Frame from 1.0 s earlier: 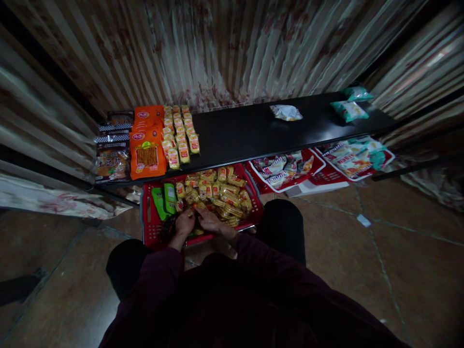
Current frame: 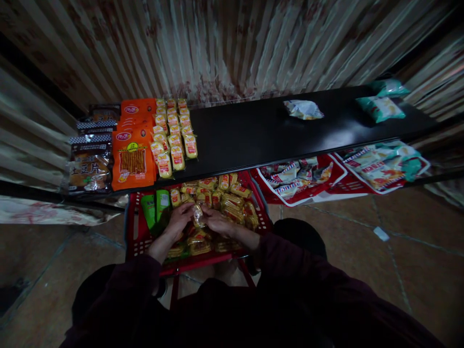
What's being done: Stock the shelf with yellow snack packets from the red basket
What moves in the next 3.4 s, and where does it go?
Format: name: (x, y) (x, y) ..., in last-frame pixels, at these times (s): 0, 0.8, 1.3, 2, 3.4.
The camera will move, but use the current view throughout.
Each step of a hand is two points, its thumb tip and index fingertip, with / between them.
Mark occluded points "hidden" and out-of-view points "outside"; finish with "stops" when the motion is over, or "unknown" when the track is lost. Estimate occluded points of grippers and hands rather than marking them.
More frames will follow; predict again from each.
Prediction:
small yellow snack packet with red label: (197, 215) (203, 214) (199, 210) (196, 209) (192, 206)
left hand: (197, 208)/(195, 204) (199, 218)/(202, 212) (193, 210)/(193, 203) (191, 208)/(189, 205) (197, 210)/(195, 206)
right hand: (194, 219)/(191, 212) (204, 206)/(204, 204) (202, 210)/(200, 204) (199, 214)/(198, 204) (199, 211)/(195, 202)

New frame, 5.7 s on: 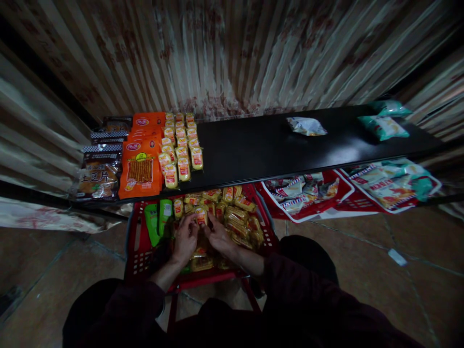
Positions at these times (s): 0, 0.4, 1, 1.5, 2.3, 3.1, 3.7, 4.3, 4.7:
small yellow snack packet with red label: (202, 217) (202, 215) (200, 193) (201, 174) (199, 164) (198, 164) (198, 167) (194, 156) (193, 149)
left hand: (196, 225)/(199, 217) (197, 228)/(202, 211) (195, 211)/(197, 193) (195, 190)/(198, 172) (198, 179)/(199, 166) (197, 181)/(198, 165) (190, 185)/(189, 169) (186, 174)/(177, 158) (185, 172)/(178, 155)

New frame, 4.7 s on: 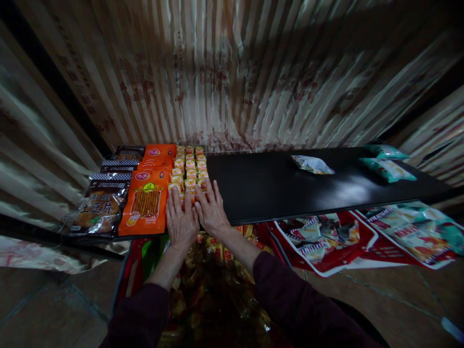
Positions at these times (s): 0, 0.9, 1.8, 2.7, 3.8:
left hand: (194, 208)/(188, 189) (192, 201)/(180, 184) (190, 196)/(186, 182) stops
right hand: (197, 204)/(196, 187) (196, 199)/(197, 182) (195, 194)/(195, 180) (201, 203)/(202, 185) (198, 206)/(202, 186)

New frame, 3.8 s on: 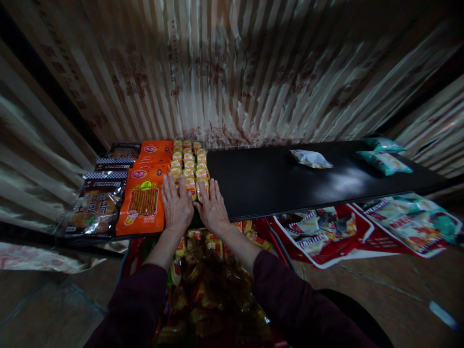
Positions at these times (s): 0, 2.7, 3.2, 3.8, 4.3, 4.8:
small yellow snack packet with red label: hidden (176, 244) (181, 242) (193, 261) (199, 253) (195, 256)
left hand: (188, 194)/(182, 177) (179, 255)/(181, 247) (181, 253)/(180, 244) (193, 281)/(188, 267) (201, 268)/(195, 244) (196, 270)/(193, 247)
right hand: (198, 203)/(200, 183) (184, 253)/(179, 238) (185, 254)/(183, 241) (197, 281)/(195, 264) (207, 265)/(203, 247) (205, 277)/(201, 253)

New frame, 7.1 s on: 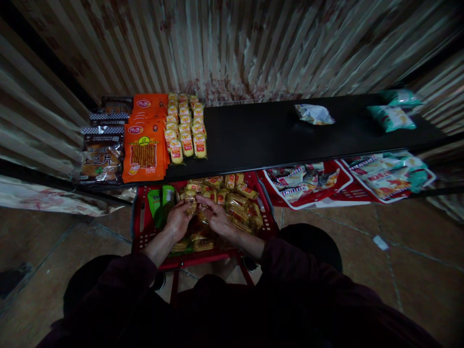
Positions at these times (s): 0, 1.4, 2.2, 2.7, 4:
small yellow snack packet with red label: (191, 205) (194, 205) (194, 197) stops

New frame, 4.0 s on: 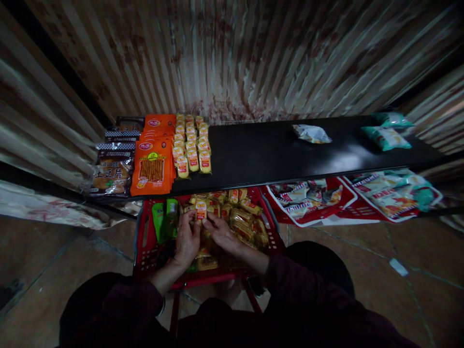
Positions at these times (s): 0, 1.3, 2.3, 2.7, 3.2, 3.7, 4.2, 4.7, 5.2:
small yellow snack packet with red label: (201, 211) (189, 179) (184, 172) stops
left hand: (198, 223)/(197, 214) (184, 192)/(184, 179) (180, 186)/(180, 173) (181, 185)/(180, 171) (179, 184)/(179, 170) stops
right hand: (202, 219)/(196, 215) (191, 186)/(188, 177) (189, 180)/(187, 171) (188, 179)/(189, 169) (187, 176)/(187, 167) (186, 179)/(186, 169) stops

